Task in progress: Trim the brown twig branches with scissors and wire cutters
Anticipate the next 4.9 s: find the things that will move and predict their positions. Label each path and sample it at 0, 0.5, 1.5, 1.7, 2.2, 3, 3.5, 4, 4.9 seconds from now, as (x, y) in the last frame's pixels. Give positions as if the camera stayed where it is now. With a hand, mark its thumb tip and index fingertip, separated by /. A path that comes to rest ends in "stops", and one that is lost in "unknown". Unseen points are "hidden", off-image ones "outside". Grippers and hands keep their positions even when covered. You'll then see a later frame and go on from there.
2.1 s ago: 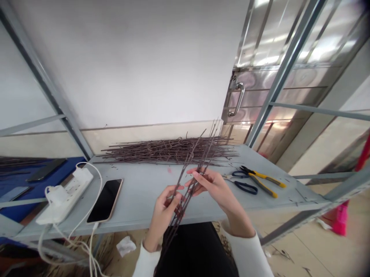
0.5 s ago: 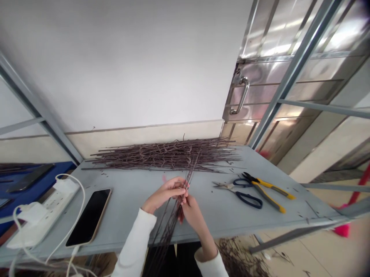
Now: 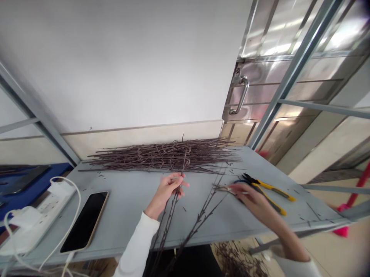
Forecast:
bunch of brown twig branches: (172, 212) (174, 211) (171, 208) (169, 208) (167, 209) (167, 210) (166, 209) (170, 193) (172, 220)
dark blue handled scissors: (236, 191) (239, 195) (233, 150) (225, 168) (220, 171) (216, 168) (210, 170) (220, 175) (230, 174)
left hand: (185, 178)/(184, 177) (191, 181)/(185, 177) (185, 179)/(183, 176) (183, 180)/(181, 177) (181, 180)/(179, 176) (182, 181)/(180, 177) (181, 180)/(178, 177) (185, 178)/(184, 177) (193, 186)/(192, 185)
right hand: (234, 192)/(228, 190) (246, 197)/(236, 187) (218, 152)/(229, 148) (211, 170)/(221, 166) (210, 176)/(217, 166) (204, 175)/(210, 165) (204, 170)/(215, 167) (207, 181)/(220, 176) (214, 181)/(234, 172)

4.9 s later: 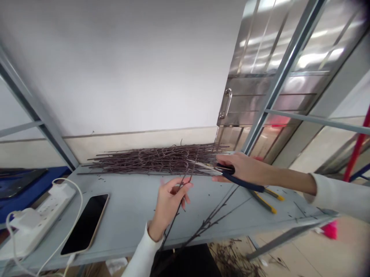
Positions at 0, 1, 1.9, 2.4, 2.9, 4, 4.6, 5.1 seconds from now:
bunch of brown twig branches: (175, 214) (176, 222) (188, 239) (186, 237) (186, 228) (188, 225) (187, 223) (187, 222)
dark blue handled scissors: (225, 172) (231, 176) (229, 173) (234, 171) (260, 181) (223, 198) stops
yellow and grey wire cutters: (262, 197) (262, 197) (262, 197) (262, 197) (262, 197) hidden (272, 154) (216, 170)
left hand: (194, 183)/(192, 183) (194, 187)/(195, 187) (185, 184)/(188, 178) (184, 184)/(187, 179) (178, 176)/(177, 175) (181, 182)/(179, 179) (179, 185)/(181, 181) (177, 183)/(178, 180)
right hand: (212, 178)/(229, 170) (218, 182)/(225, 167) (212, 176)/(227, 169) (216, 179)/(231, 171) (250, 179)/(260, 177) unknown

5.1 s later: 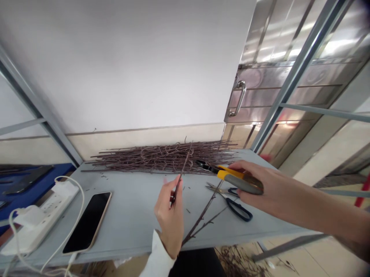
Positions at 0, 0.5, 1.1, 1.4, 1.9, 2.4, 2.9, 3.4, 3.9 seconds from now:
bunch of brown twig branches: (191, 229) (190, 228) (191, 226) (194, 223) (193, 230) (188, 236) (183, 240) (174, 223) (179, 236)
yellow and grey wire cutters: (228, 175) (220, 176) (210, 173) (209, 171) (216, 173) (219, 177) (223, 181) (223, 178) (224, 200)
left hand: (181, 185)/(182, 181) (187, 193)/(190, 188) (187, 187)/(189, 188) (192, 184)/(193, 188) (191, 185)/(192, 187) (187, 184)/(190, 186) (193, 188)/(194, 189) (194, 185)/(193, 187) (193, 183)/(193, 186)
right hand: (236, 188)/(228, 172) (229, 187)/(218, 170) (218, 177)/(216, 171) (218, 171)/(213, 166) (223, 175)/(218, 167) unknown

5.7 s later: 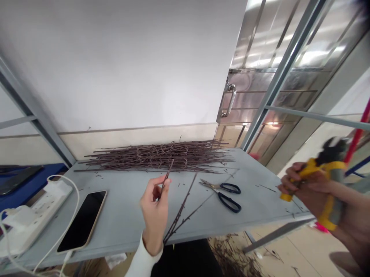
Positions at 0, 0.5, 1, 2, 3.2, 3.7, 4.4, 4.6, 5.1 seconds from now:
bunch of brown twig branches: (173, 223) (178, 227) (177, 219) (172, 214) (174, 200) (172, 202) (169, 207) stops
dark blue handled scissors: (223, 193) (223, 193) (223, 193) (223, 193) (221, 188) (222, 194) (232, 181) (234, 186) (235, 187)
left hand: (168, 182)/(166, 180) (179, 182)/(178, 182) (191, 192)/(191, 186) (180, 189)/(180, 182) (180, 180)/(173, 185) (178, 182)/(176, 180) (176, 188)/(174, 186) stops

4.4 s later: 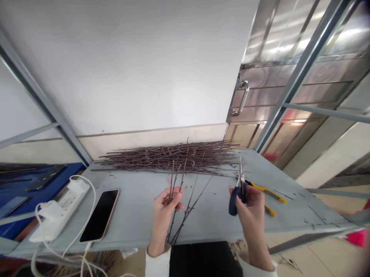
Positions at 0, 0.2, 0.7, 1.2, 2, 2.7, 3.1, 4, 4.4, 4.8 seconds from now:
dark blue handled scissors: (239, 189) (241, 195) (242, 197) (242, 198) (233, 197) (230, 199) (228, 200) (223, 208) (227, 205) (271, 203)
left hand: (182, 192)/(181, 189) (180, 193)/(179, 190) (182, 193)/(180, 190) (184, 192)/(182, 190) (184, 190)/(182, 189) (184, 192)/(181, 191) (184, 193)/(182, 192) (186, 195)/(186, 195) stops
right hand: (232, 189)/(246, 189) (229, 190)/(240, 192) (233, 191)/(235, 197) (235, 192)/(237, 196) (226, 190)/(226, 197) (220, 194)/(221, 197) (219, 195)/(220, 198) (207, 205)/(216, 200) (216, 205)/(221, 203) (273, 193)/(248, 197)

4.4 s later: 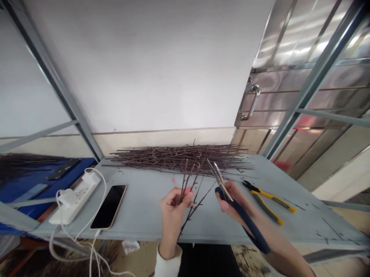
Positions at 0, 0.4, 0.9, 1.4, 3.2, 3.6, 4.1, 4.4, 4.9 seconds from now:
bunch of brown twig branches: (183, 208) (184, 207) (185, 204) (185, 203) (186, 204) (183, 206) (187, 205) (194, 205) (192, 205)
dark blue handled scissors: (229, 200) (269, 199) (231, 175) (226, 178) (236, 169) (234, 171) (237, 176) (232, 172) (224, 167)
left hand: (193, 192)/(191, 194) (191, 191)/(190, 192) (190, 191)/(189, 192) (190, 191)/(190, 192) (194, 194)/(194, 199) (192, 192)/(191, 187) (194, 192)/(195, 190) (194, 191)/(198, 187) (190, 188)/(195, 186)
right hand: (219, 203)/(224, 202) (275, 192)/(251, 197) (220, 178)/(227, 170) (216, 185)/(219, 172) (230, 173)/(244, 169) (228, 174)/(244, 171) (226, 181)/(246, 177) (223, 182)/(234, 175) (217, 169)/(231, 168)

